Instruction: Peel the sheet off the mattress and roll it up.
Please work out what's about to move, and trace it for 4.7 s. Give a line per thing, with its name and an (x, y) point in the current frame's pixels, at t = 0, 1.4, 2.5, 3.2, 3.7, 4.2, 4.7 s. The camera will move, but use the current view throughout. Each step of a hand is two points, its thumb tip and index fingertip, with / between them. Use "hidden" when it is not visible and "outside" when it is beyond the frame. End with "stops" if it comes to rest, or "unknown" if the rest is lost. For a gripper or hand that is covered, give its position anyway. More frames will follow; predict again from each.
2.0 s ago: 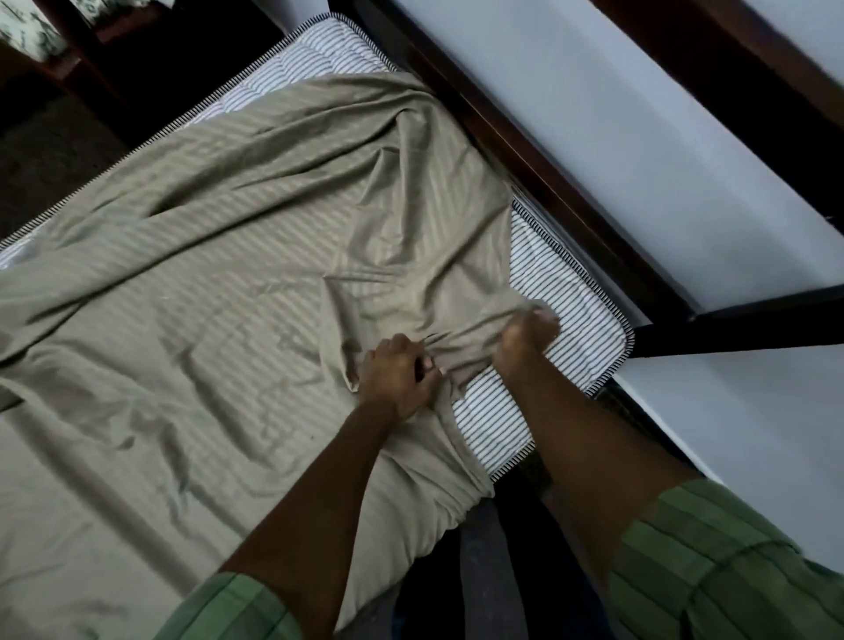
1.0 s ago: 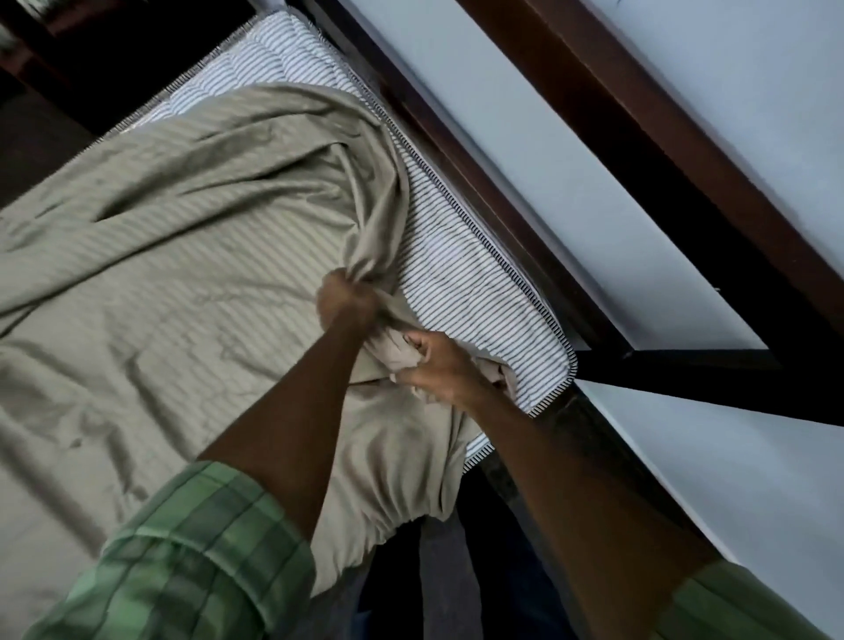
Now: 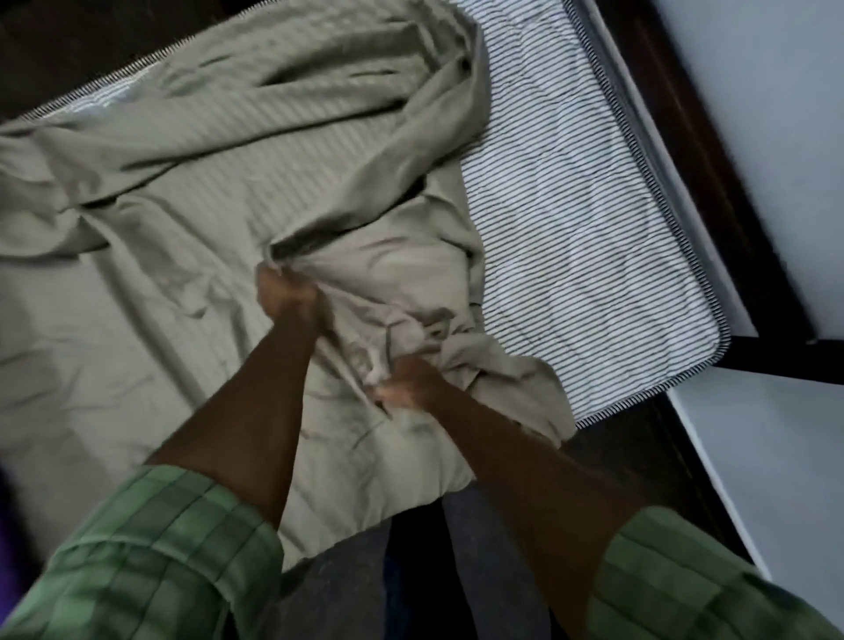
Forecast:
beige striped bed sheet: (244, 251) (245, 234) (148, 299) (115, 341) (120, 416) (76, 414) (60, 337)
left hand: (287, 271)/(276, 269) (229, 196)/(191, 199) (323, 298)/(253, 299) (214, 363)/(182, 375) (267, 457)/(254, 448) (89, 511)/(48, 490) (134, 417)/(104, 403)
right hand: (367, 389)/(386, 376) (341, 225)/(341, 167) (318, 349)/(341, 321) (272, 479)/(288, 477) (258, 503)/(315, 475) (124, 526)/(138, 526) (170, 369)/(188, 379)

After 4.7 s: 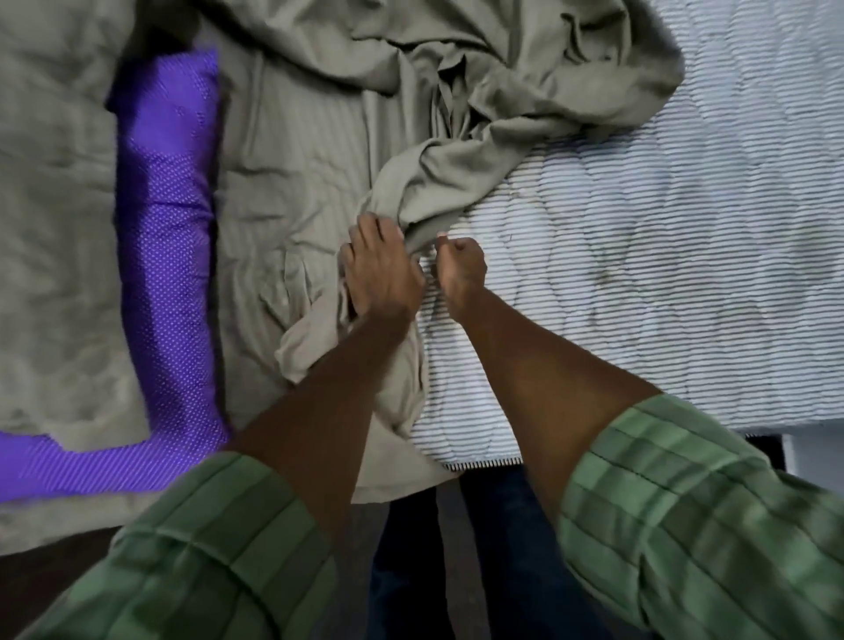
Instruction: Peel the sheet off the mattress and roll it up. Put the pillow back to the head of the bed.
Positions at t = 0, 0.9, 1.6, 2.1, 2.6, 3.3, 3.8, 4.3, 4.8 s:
beige striped bed sheet: (363, 158) (345, 60) (294, 217) (264, 209) (259, 245) (200, 196) (126, 133) stops
beige striped pillow: (53, 238) (53, 238) (53, 238) (53, 238) (53, 238) (53, 238) outside (79, 197) (91, 204)
purple dotted pillow: (165, 277) (165, 277) (165, 277) (165, 277) (165, 277) (165, 277) (89, 453) (130, 463) (134, 466)
left hand: (412, 265)/(393, 239) (375, 107)/(361, 63) (256, 171)/(257, 149) (296, 274)/(297, 276) (327, 337)/(339, 334) (119, 239)/(147, 225) outside outside outside/(21, 258)
right hand: (439, 233)/(440, 252) (428, 78)/(414, 70) (300, 182)/(291, 172) (267, 301)/(281, 307) (306, 354)/(316, 367) (148, 269)/(168, 279) outside/(28, 196) (125, 251)/(194, 257) (104, 248)/(187, 259)

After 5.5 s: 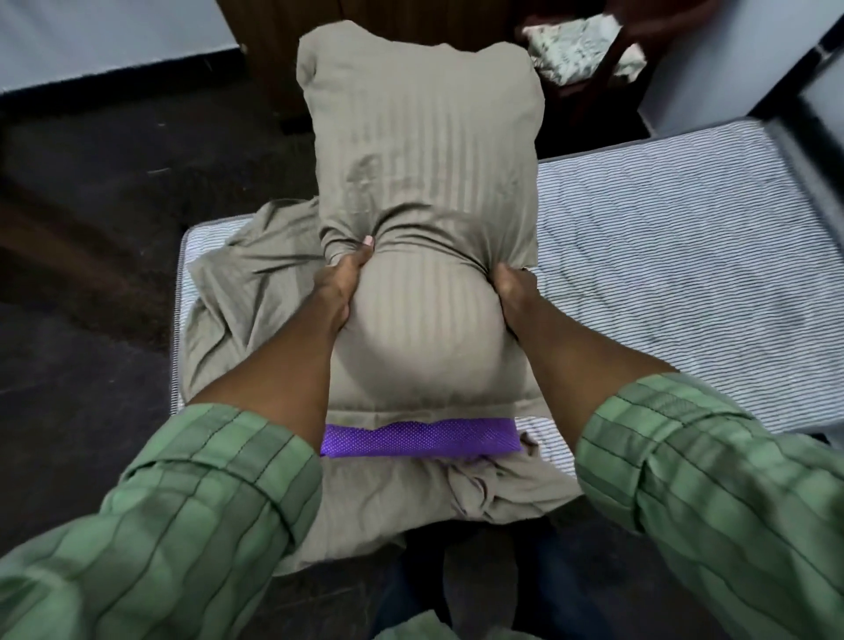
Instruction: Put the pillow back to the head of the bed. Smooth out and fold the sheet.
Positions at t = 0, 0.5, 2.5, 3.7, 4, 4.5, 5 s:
beige striped bed sheet: (264, 297) (264, 297) (363, 345) (325, 412) (318, 404) (285, 411) (285, 391)
beige striped pillow: (429, 238) (556, 262) (604, 297) stops
purple dotted pillow: (422, 438) (594, 439) (548, 344) stops
left hand: (377, 238)/(352, 267) (535, 262)/(523, 290) (461, 436)/(475, 408) (367, 530)/(373, 484) (285, 486)/(295, 494) (249, 521)/(254, 513) (214, 500)/(215, 504)
right hand: (496, 269)/(507, 278) (666, 257)/(674, 264) (469, 439)/(494, 426) (368, 499)/(357, 502) (326, 555)/(372, 520) (232, 484)/(233, 484) (243, 487)/(244, 488)

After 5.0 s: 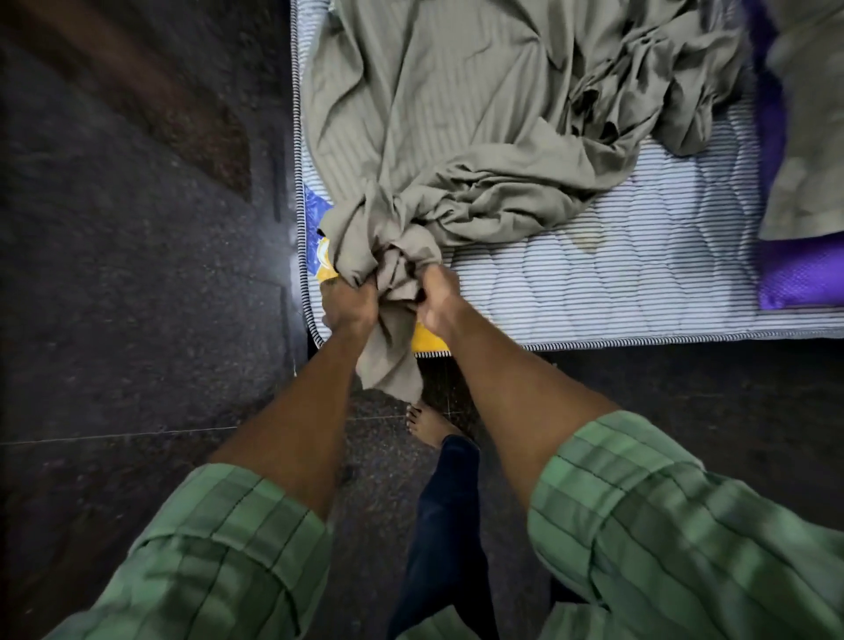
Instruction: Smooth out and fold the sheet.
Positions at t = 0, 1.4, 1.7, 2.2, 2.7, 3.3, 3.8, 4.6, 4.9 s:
beige striped bed sheet: (481, 139) (498, 66) (478, 91) (452, 64) (490, 52) outside outside outside outside
left hand: (373, 270)/(360, 282) (399, 189)/(397, 196) (386, 179)/(370, 179) (317, 129)/(321, 119) (327, 80)/(378, 47) outside outside outside outside
right hand: (408, 261)/(406, 264) (484, 198)/(512, 161) (396, 181)/(411, 175) (333, 151)/(382, 137) (393, 77)/(413, 80) outside outside outside outside

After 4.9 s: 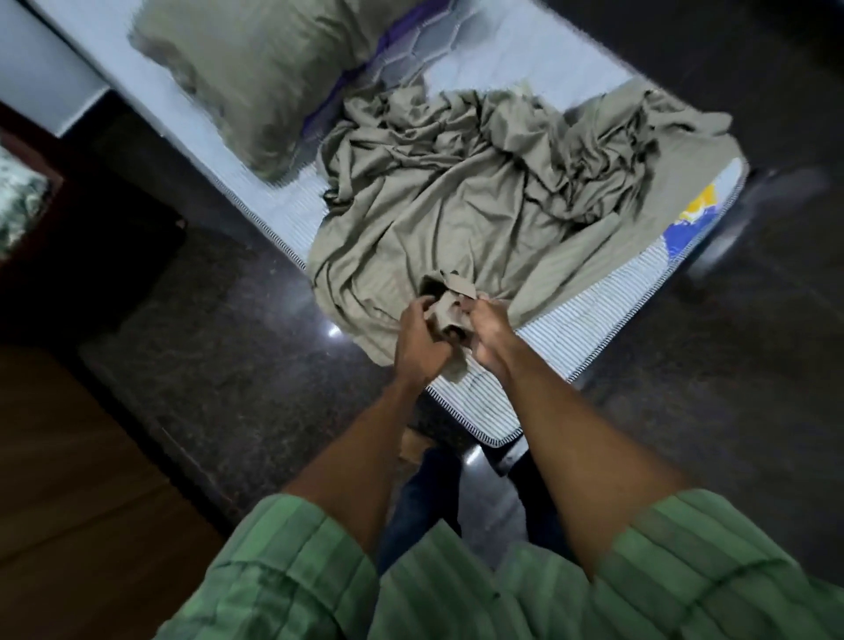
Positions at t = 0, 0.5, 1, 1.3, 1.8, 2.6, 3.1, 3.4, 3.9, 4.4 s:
beige striped bed sheet: (481, 205) (497, 202) (487, 209) (466, 199) (465, 182) (492, 176) (515, 157) (496, 143) (499, 125) (502, 122)
left hand: (445, 341)/(435, 309) (456, 303)/(456, 314) (421, 316)/(422, 315) (376, 314)/(369, 314) (376, 243)/(382, 260) (418, 255)/(393, 284) (423, 225)/(409, 208) (381, 176)/(368, 200) (409, 166)/(399, 154) (357, 130)/(372, 146)
right hand: (460, 303)/(453, 299) (505, 295)/(500, 265) (440, 267)/(439, 279) (398, 241)/(411, 262) (372, 241)/(391, 252) (565, 180)/(546, 187) (471, 159)/(476, 185) (505, 133)/(520, 140) (409, 132)/(421, 133) (511, 105)/(535, 109)

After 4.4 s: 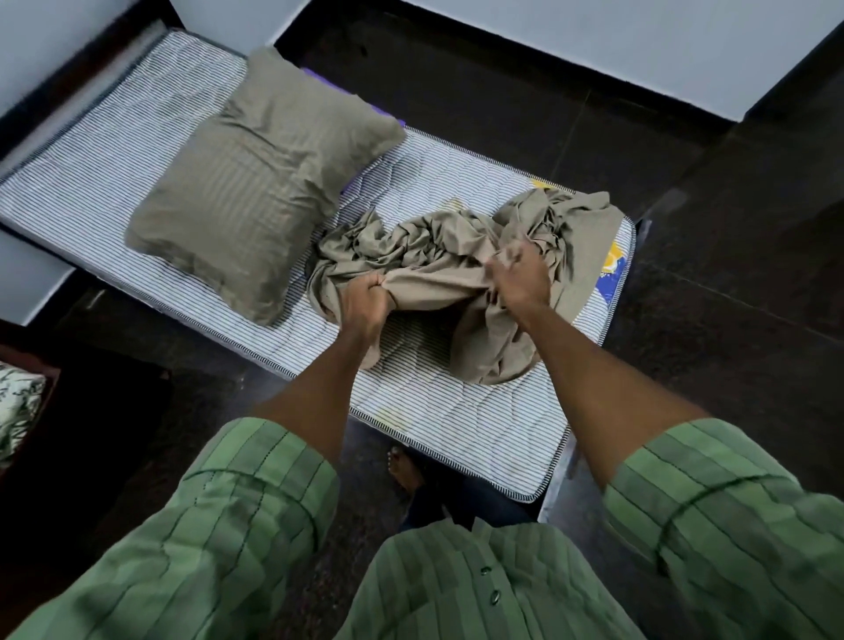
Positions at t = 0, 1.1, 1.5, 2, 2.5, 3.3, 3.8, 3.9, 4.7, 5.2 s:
beige striped bed sheet: (481, 271) (478, 257) (481, 248) (492, 244) (492, 243) (489, 241) (489, 239) (493, 239) (501, 240) (488, 256)
left hand: (381, 298)/(390, 303) (404, 302)/(386, 286) (334, 280)/(320, 278) (382, 249)/(374, 240) (417, 249)/(410, 247) (404, 255)/(409, 248) (408, 255)/(393, 247) (412, 248)/(396, 240) (389, 218)/(390, 212) (326, 247)/(321, 244)
right hand: (483, 258)/(500, 258) (437, 228)/(443, 246) (512, 204)/(505, 218) (428, 242)/(429, 244) (422, 254)/(417, 224) (412, 264)/(398, 254) (403, 238)/(428, 258) (406, 232)/(426, 254) (398, 236)/(387, 207) (454, 192)/(465, 215)

